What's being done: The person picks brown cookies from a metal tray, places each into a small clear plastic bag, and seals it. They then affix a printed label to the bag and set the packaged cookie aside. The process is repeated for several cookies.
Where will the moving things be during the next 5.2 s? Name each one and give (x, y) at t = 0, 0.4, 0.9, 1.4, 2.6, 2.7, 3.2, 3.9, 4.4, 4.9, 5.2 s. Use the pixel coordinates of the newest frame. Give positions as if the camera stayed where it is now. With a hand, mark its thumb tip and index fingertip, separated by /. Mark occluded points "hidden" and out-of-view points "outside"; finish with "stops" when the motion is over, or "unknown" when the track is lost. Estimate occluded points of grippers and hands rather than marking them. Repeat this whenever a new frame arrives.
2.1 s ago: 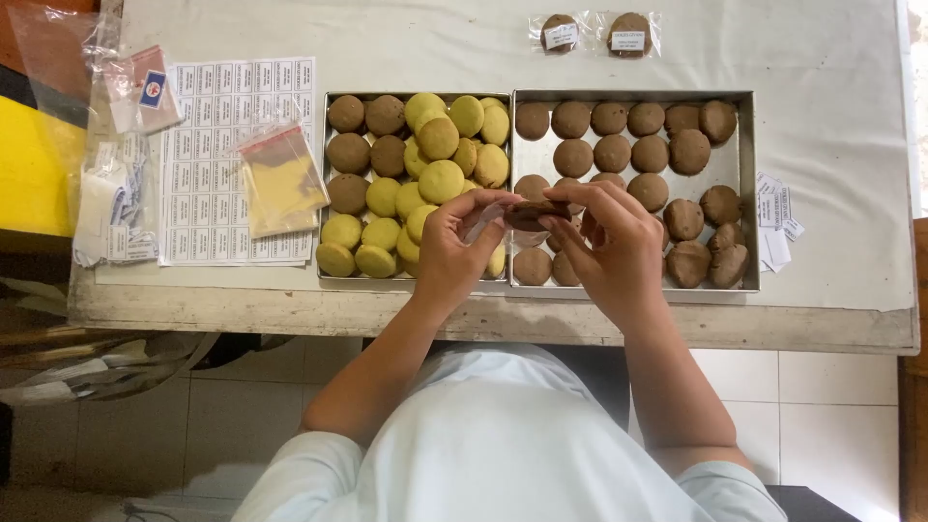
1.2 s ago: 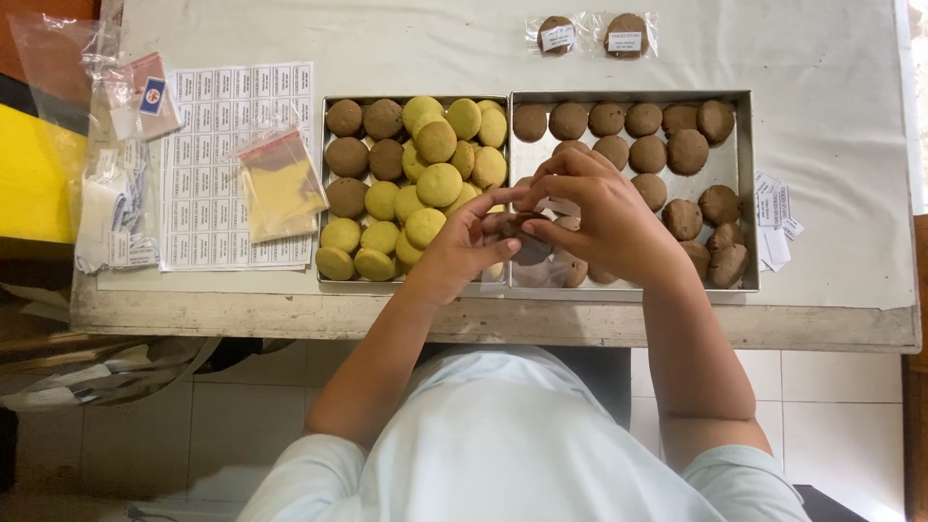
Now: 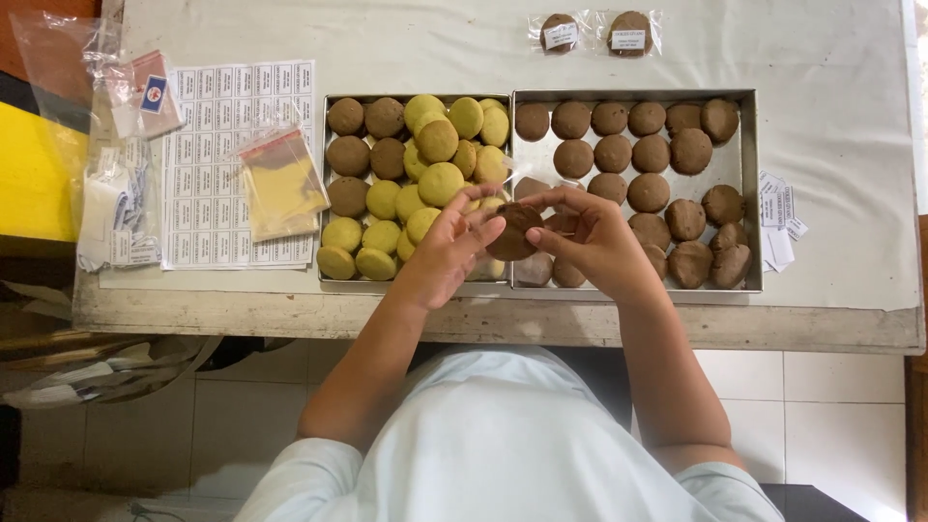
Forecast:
brown cookie: (513, 232) (514, 249) (519, 253) (505, 244) (485, 254) (487, 253) (507, 265) (523, 224) (540, 243) (543, 249) (546, 256)
small clear plastic bag: (513, 220) (527, 227) (529, 231) (508, 223) (482, 252) (485, 249) (516, 252) (539, 201) (561, 219) (566, 229) (566, 236)
small white printed label: hidden hidden hidden hidden (809, 208) (804, 192) (539, 287) (533, 234) (578, 171) (565, 234) (557, 254)
left hand: (508, 225)/(500, 187) (509, 242)/(529, 215) (509, 240)/(529, 213) (500, 245)/(509, 210) (474, 266)/(505, 240) (475, 264)/(512, 238) (498, 267)/(555, 238) (511, 240)/(520, 210) (520, 252)/(531, 224) (527, 253)/(539, 224) (534, 259)/(548, 233)
right hand: (525, 237)/(521, 201) (536, 243)/(534, 217) (546, 229)/(547, 194) (775, 202)/(795, 199) (817, 204)/(818, 202) (809, 187)/(815, 184) (540, 288)/(538, 283) (532, 229)/(541, 222) (587, 176)/(596, 160) (570, 239)/(556, 204) (568, 256)/(574, 228)

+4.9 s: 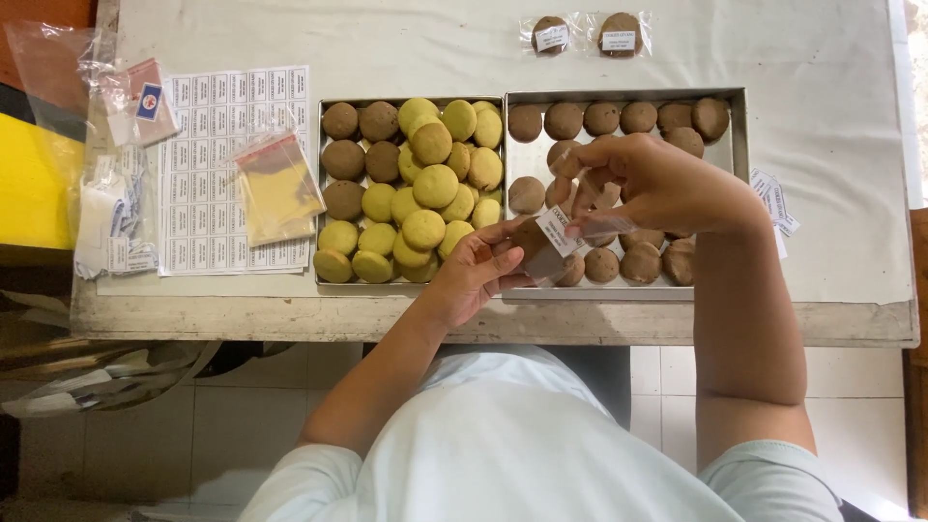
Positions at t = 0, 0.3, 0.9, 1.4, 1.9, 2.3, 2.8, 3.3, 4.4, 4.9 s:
small white printed label: (558, 231) (552, 251) (541, 252) (538, 253) (538, 252) (533, 259) (537, 265) (533, 262) (543, 267) (534, 270)
left hand: (522, 250)/(534, 222) (529, 257)/(542, 230) (527, 278)/(540, 220) (524, 273)/(538, 215) (522, 269)/(539, 215) (523, 269)/(541, 217) (534, 271)/(548, 222) (532, 273)/(546, 225) (531, 250)/(546, 227) (528, 244)/(543, 222)
right hand: (563, 235)/(549, 201) (562, 253)/(568, 225) (636, 220)/(559, 240) (607, 225)/(554, 240) (627, 221)/(557, 246) (627, 232)/(554, 258) (592, 225)/(572, 221) (566, 240)/(565, 224) (568, 234)/(573, 229) (577, 206)/(577, 205)

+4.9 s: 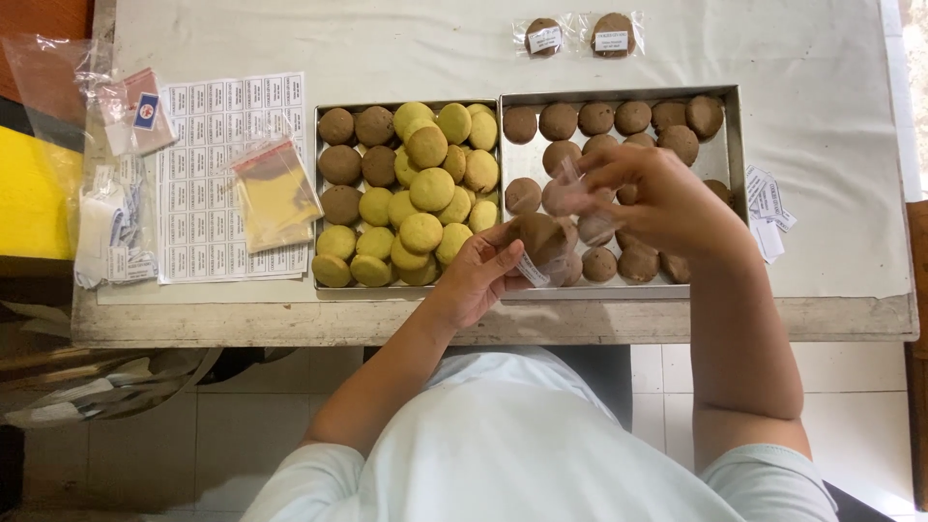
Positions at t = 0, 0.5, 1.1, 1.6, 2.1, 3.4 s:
brown cookie: (539, 241) (532, 221) (536, 228) (540, 228) (537, 226) (543, 236)
small clear plastic bag: (555, 223) (536, 199) (542, 205) (543, 205) (543, 206) (543, 231)
small white printed label: (531, 270) (534, 240) (545, 244) (549, 244) (547, 241) (557, 255)
left hand: (524, 244)/(539, 222) (512, 223)/(525, 201) (506, 199)/(518, 191) (510, 215)/(508, 189) (511, 218)/(521, 198) (532, 254)/(530, 207)
right hand: (572, 205)/(572, 204) (552, 197)/(553, 189) (570, 195)/(576, 195) (583, 199)/(569, 202) (557, 219)/(572, 196) (563, 227)/(592, 185)

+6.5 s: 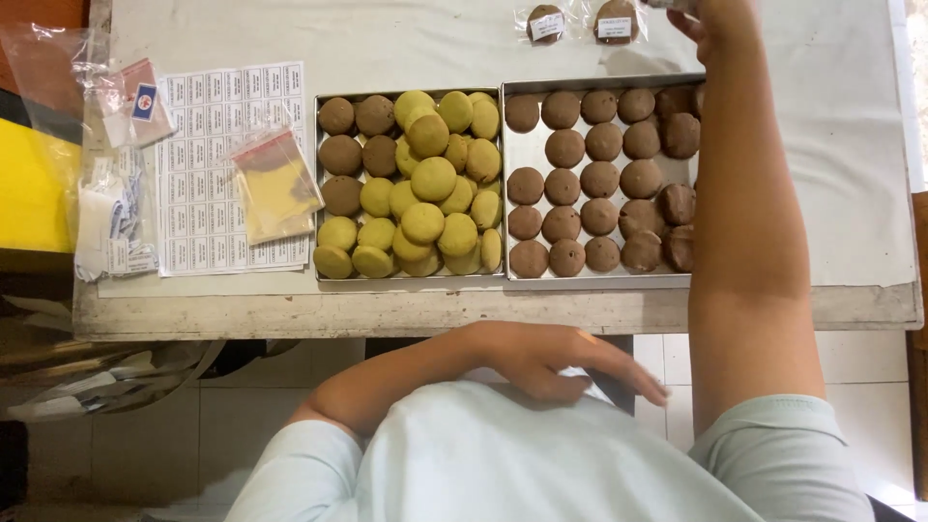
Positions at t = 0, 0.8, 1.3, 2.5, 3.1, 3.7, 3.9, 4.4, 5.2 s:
small clear plastic bag: (671, 4) (561, 61) stops
small clear plastic bag: hidden hidden hidden (211, 189) (485, 249) (519, 238) (515, 219) (513, 223) (533, 220)
left hand: (579, 378)/(659, 400) (537, 313)/(576, 302) (461, 257)/(485, 232) (204, 196)/(189, 192) (480, 249)/(470, 225) (503, 220)/(514, 205) (512, 211)/(512, 191) (511, 218)/(513, 193) (498, 232)/(526, 205)
right hand: outside (564, 59)/(587, 52) (615, 59)/(622, 59) (608, 215)/(615, 196) (537, 236)/(542, 182) (526, 235)/(548, 204) (523, 222)/(530, 206) (507, 244)/(513, 239) (515, 259)/(506, 253)

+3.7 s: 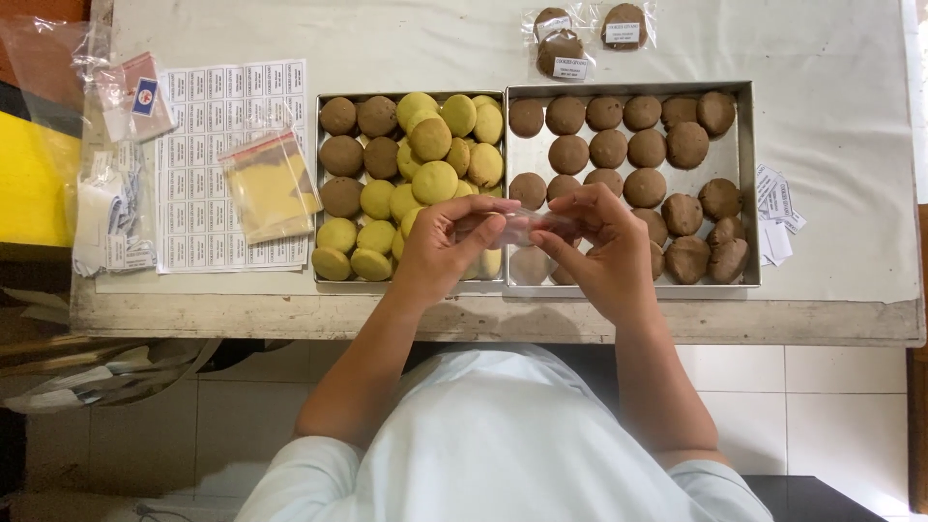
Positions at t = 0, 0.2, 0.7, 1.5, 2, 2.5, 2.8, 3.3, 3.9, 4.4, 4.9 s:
small clear plastic bag: (523, 239) (520, 221) (517, 224) (539, 222) (525, 214) (523, 220) (517, 223) (512, 217) (519, 212) (521, 222) (522, 232)
brown cookie: (686, 145) (686, 145) (686, 145) (686, 145) (686, 145) (691, 145) (692, 136) (695, 154) (707, 135) (563, 206) (546, 217)
left hand: (508, 222)/(520, 206) (517, 212)/(518, 192) (516, 219)/(519, 194) (503, 233)/(531, 207) (492, 225)/(514, 203) (486, 215)/(485, 219) (505, 233)/(480, 219) (506, 228)/(482, 201) (511, 233)/(496, 199) (520, 242)/(510, 198) (525, 243)/(518, 187)
right hand: (531, 236)/(554, 206) (528, 224)/(536, 208) (511, 245)/(517, 240) (519, 261)/(510, 255) (697, 145)/(694, 131) (687, 153)/(716, 147) (695, 145)/(723, 130) (711, 146)/(698, 141) (711, 149)/(718, 132) (567, 212)/(570, 189) (546, 224)/(545, 198)

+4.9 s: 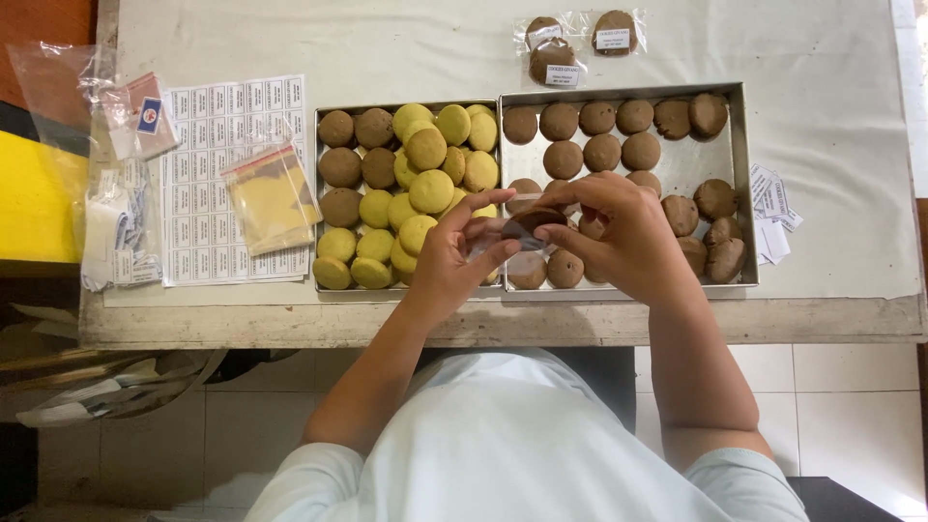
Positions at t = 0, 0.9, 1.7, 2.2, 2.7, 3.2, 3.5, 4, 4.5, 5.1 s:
small clear plastic bag: (515, 238) (521, 236) (506, 230) (502, 227) (518, 218) (511, 216) (509, 217) (518, 221) (525, 224) (537, 227)
brown cookie: (534, 223) (512, 259) (499, 251) (493, 249) (494, 239) (500, 238) (499, 241) (501, 237) (511, 238) (510, 239)
small white printed label: hidden hidden hidden (768, 181) (795, 158) (647, 190) (604, 193) (538, 203) (539, 209) (572, 207)
left hand: (518, 248)/(510, 193) (517, 231)/(521, 197) (504, 251)/(517, 218) (498, 248)/(510, 216) (510, 249)/(512, 224) (510, 242)/(505, 216) (511, 242)/(502, 208) (517, 246)/(510, 201) (519, 252)/(519, 211) (514, 250)/(514, 210)
right hand: (538, 229)/(536, 203) (516, 251)/(527, 230) (775, 166)/(777, 154) (759, 187)/(770, 179) (811, 166)/(807, 157) (649, 205)/(660, 185) (597, 209)/(618, 179) (567, 202)/(561, 194) (555, 218)/(548, 218) (588, 236)/(575, 226)

